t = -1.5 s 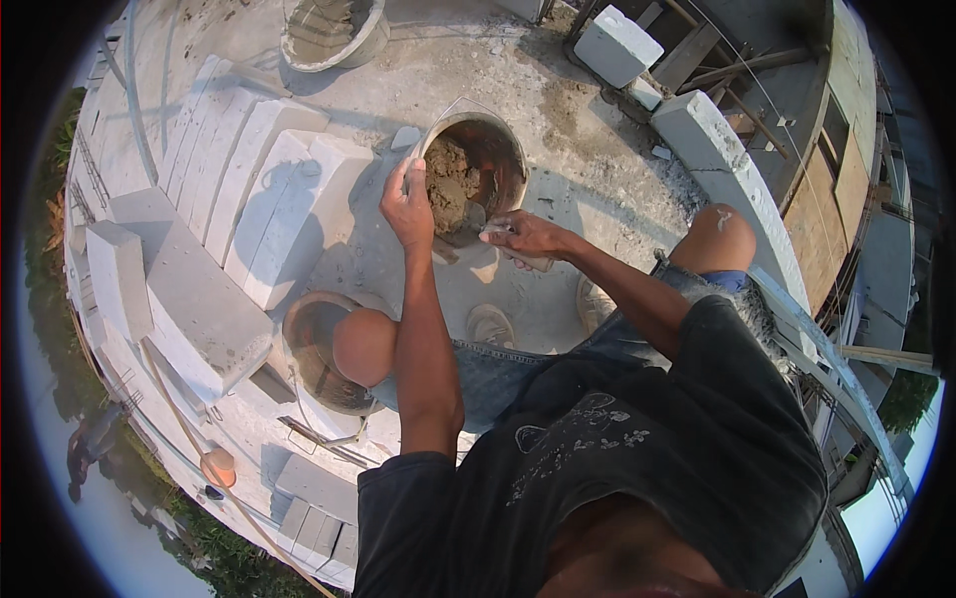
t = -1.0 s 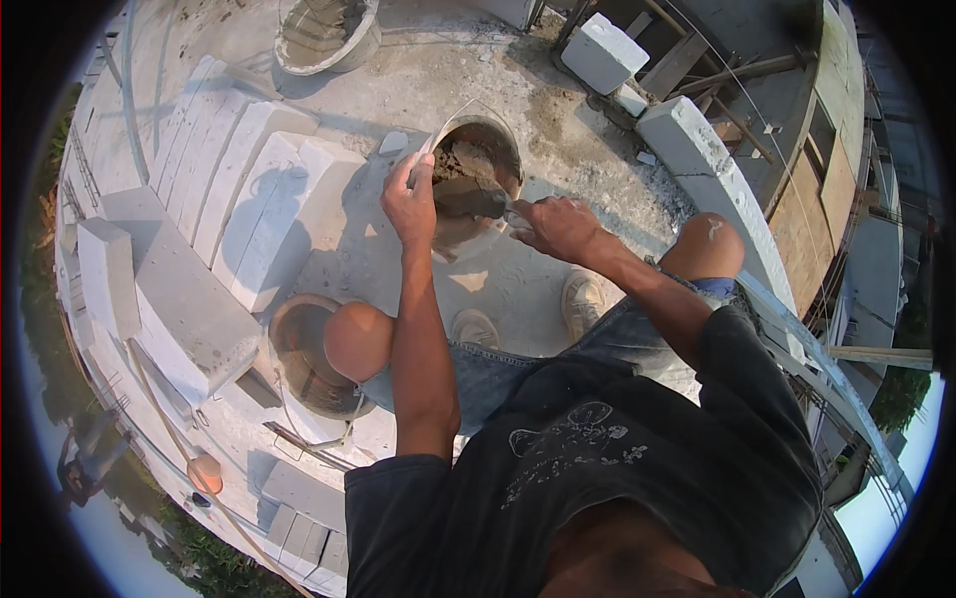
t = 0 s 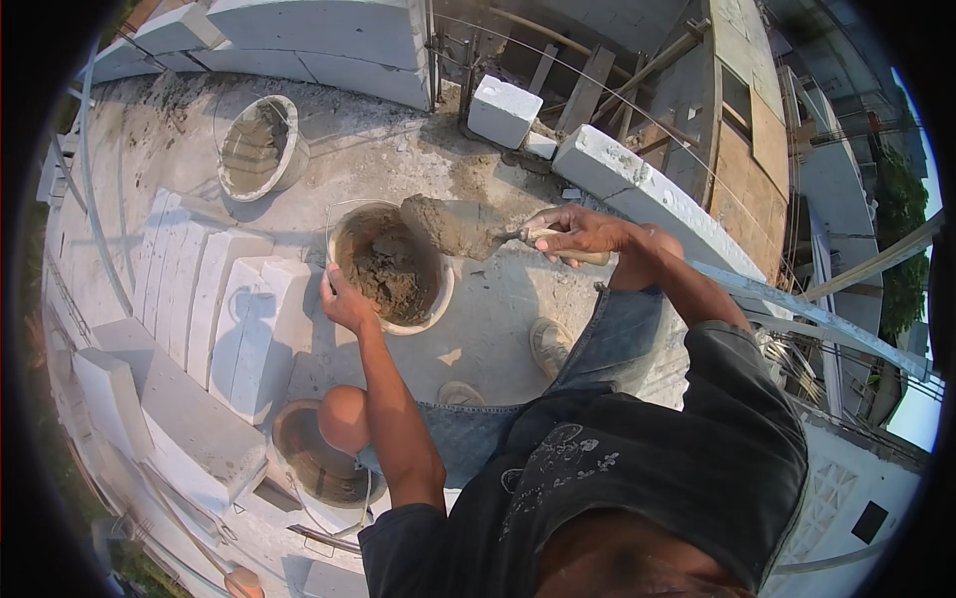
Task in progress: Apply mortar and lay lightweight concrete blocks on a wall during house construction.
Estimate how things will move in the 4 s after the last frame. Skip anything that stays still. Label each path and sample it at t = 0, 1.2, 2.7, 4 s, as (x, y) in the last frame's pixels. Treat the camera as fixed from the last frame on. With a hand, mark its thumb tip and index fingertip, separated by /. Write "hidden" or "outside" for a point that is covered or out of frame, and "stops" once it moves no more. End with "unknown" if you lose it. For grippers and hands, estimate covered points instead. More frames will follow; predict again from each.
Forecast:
bucket of mortar: (390, 268) (401, 259) (402, 264) (418, 273)
wooden-handled trowel: (490, 232) (641, 158) (519, 180) (432, 230)
left hand: (331, 266)/(334, 262) (348, 237)/(346, 238) (352, 253)/(355, 252) (389, 247)/(378, 243)
right hand: (539, 246)/(525, 237) (641, 192)/(654, 175) (540, 222)/(530, 201) (464, 255)/(445, 238)

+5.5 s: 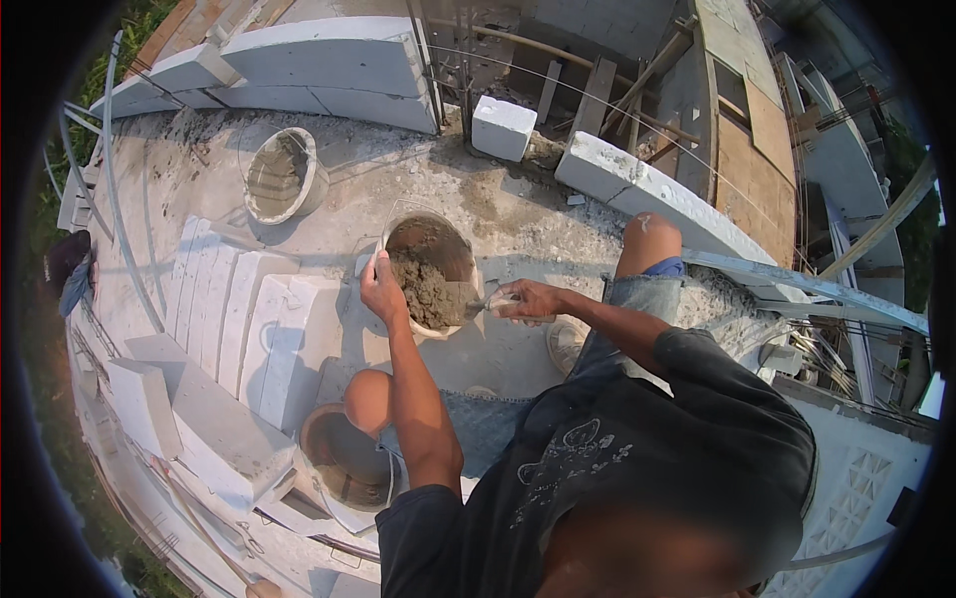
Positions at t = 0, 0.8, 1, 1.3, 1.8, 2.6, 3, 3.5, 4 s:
bucket of mortar: (430, 274) (423, 272) (423, 272) (427, 270) (428, 272) (433, 271) (429, 273) (427, 275) (398, 283)
wooden-handled trowel: (475, 303) (606, 141) (605, 136) (593, 123) (579, 120) (567, 136) (581, 135) (576, 136) (561, 201)
left hand: (382, 252)/(378, 251) (375, 254)/(374, 252) (376, 256)/(375, 255) (380, 253)/(377, 253) (380, 252)/(378, 252) (393, 253)/(388, 253) (384, 256)/(380, 254) (380, 257)/(376, 256) (351, 278)/(340, 279)
right hand: (495, 313)/(493, 306) (633, 164)/(628, 156) (625, 160)/(628, 143) (613, 158)/(614, 134) (601, 147)/(592, 133) (595, 155)/(594, 147) (608, 145)/(604, 140) (606, 153)/(600, 146) (567, 239)/(569, 214)

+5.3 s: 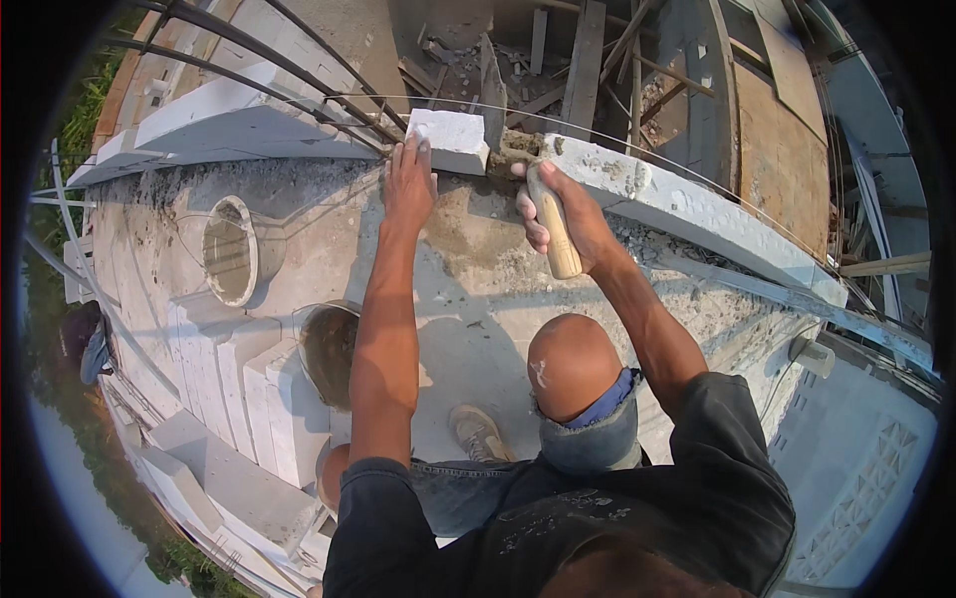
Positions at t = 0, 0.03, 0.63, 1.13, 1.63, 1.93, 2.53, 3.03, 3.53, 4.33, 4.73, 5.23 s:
bucket of mortar: (332, 353) (332, 353) (332, 353) (332, 353) (332, 353) (332, 353) (332, 353) (332, 353) (342, 370) (359, 380) (372, 385) (370, 384)
wooden-handled trowel: (517, 157) (510, 157) (491, 212) (521, 214) (516, 231) (512, 186) (539, 257) (587, 233) (548, 215) (586, 221) (625, 237) (551, 210)
left hand: (430, 175)/(424, 137) (430, 176)/(424, 138) (421, 175)/(428, 142) (425, 181)/(448, 143) (423, 181)/(447, 143) (421, 182)/(444, 141) (420, 183)/(448, 145) (344, 298)/(351, 262) (310, 348)/(292, 330) (307, 333)/(299, 320) (328, 315)/(332, 308) (325, 313)/(322, 322)
right hand: (542, 168)/(520, 180) (535, 164)/(511, 177) (526, 227)/(515, 236) (534, 248)/(532, 249) (551, 236)/(524, 244) (532, 201)/(509, 208) (556, 278)/(556, 279) (591, 279)/(606, 259) (566, 259)/(575, 237) (591, 268)/(598, 247) (628, 286)/(634, 267) (567, 254)/(569, 234)

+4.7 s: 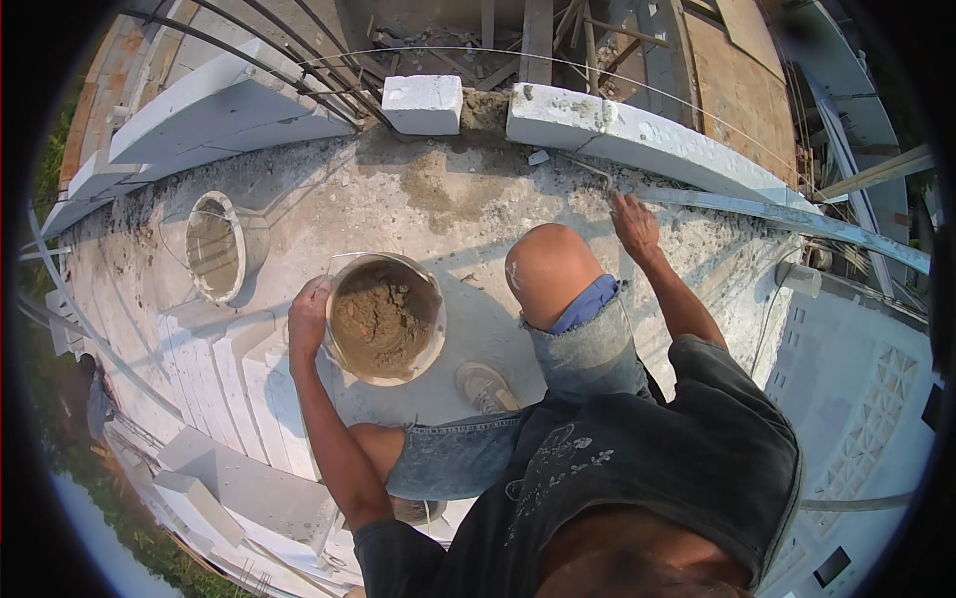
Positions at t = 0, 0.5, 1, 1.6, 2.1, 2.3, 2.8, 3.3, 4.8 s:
bucket of mortar: (384, 318) (383, 317) (375, 324) (367, 322) (362, 333) (359, 341) (322, 339) (327, 332) (328, 324)
wooden-handled trowel: (600, 175) (526, 158) (450, 159) (441, 144) (488, 167) (506, 174) (386, 242) (368, 291) (374, 294)
left hand: (324, 284)/(326, 280) (320, 284)/(317, 296) (334, 276)/(328, 288) (332, 277)/(328, 290) (320, 283)/(319, 296) (321, 289)/(321, 301) (285, 289)/(297, 289) (296, 279)/(309, 287) (281, 286)/(297, 292)
right hand: (610, 220)/(613, 202) (547, 197)/(547, 179) (477, 191)/(478, 172) (470, 176)/(466, 163) (505, 214)/(504, 188) (527, 236)/(522, 212) (464, 243)/(431, 211) (414, 301)/(395, 282) (398, 309)/(388, 290)

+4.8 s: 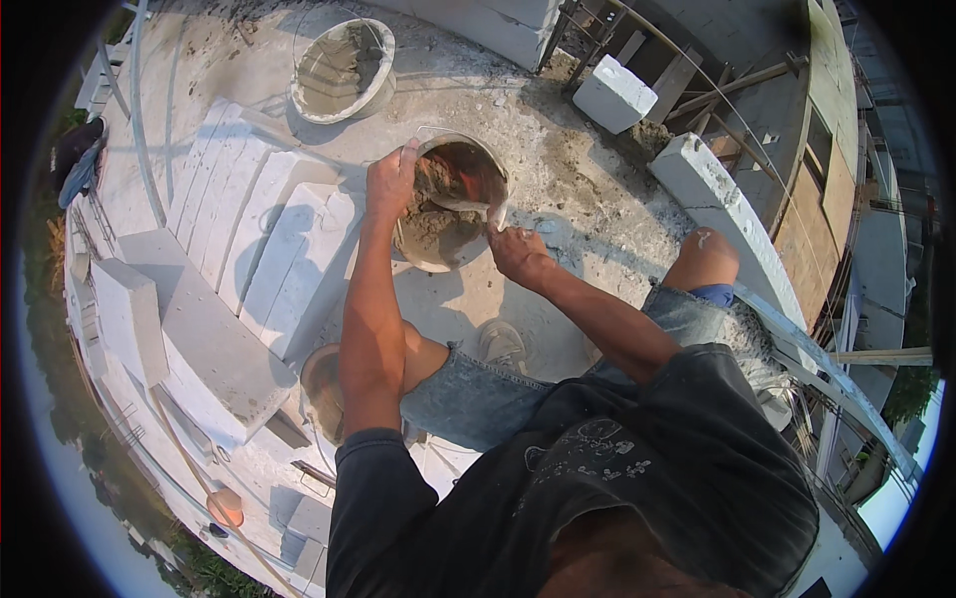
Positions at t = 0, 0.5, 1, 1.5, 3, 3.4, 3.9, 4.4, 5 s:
bucket of mortar: (450, 200) (461, 204) (463, 206) (442, 184) (447, 135) stops
wooden-handled trowel: (478, 208) (484, 170) (478, 234) (469, 235) (726, 148) (720, 180) (737, 157) (740, 160) (745, 185)
left hand: (416, 138)/(414, 157) (444, 140)/(437, 159) (446, 148)/(441, 163) (381, 141)/(384, 153) (613, 108)/(623, 125) (627, 111)/(629, 120) (658, 81)/(656, 81) (694, 104)/(662, 101) (690, 129)/(656, 124)
right hand: (494, 235)/(491, 214) (510, 204)/(506, 192) (491, 249)/(490, 232) (503, 262)/(502, 263) (724, 202)/(735, 183) (717, 212)/(723, 203) (743, 211)/(752, 189) (754, 193)/(749, 178) (749, 211)/(748, 192)

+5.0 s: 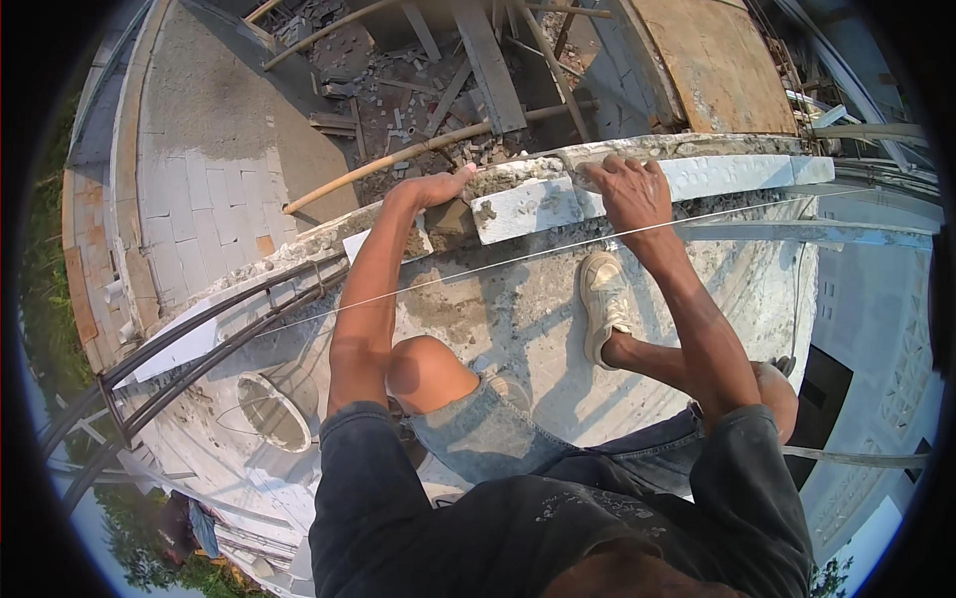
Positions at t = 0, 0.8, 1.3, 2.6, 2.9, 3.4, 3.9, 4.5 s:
wooden-handled trowel: (577, 170) (496, 287) (544, 300) (512, 267) (512, 307) (417, 326) (484, 317) (469, 294)
left hand: (476, 167)/(457, 181) (486, 173)/(464, 185) (481, 171)/(458, 187) (459, 178)/(447, 196) (437, 171)/(434, 187) (410, 166)/(425, 184) (419, 219)/(405, 195) (390, 264)/(402, 212)
right hand: (607, 194)/(587, 173) (496, 338)/(516, 325) (540, 350)/(557, 331) (539, 313)/(535, 297) (518, 362)/(533, 338) (440, 339)/(435, 354) (498, 362)/(494, 350) (462, 353)/(474, 335)

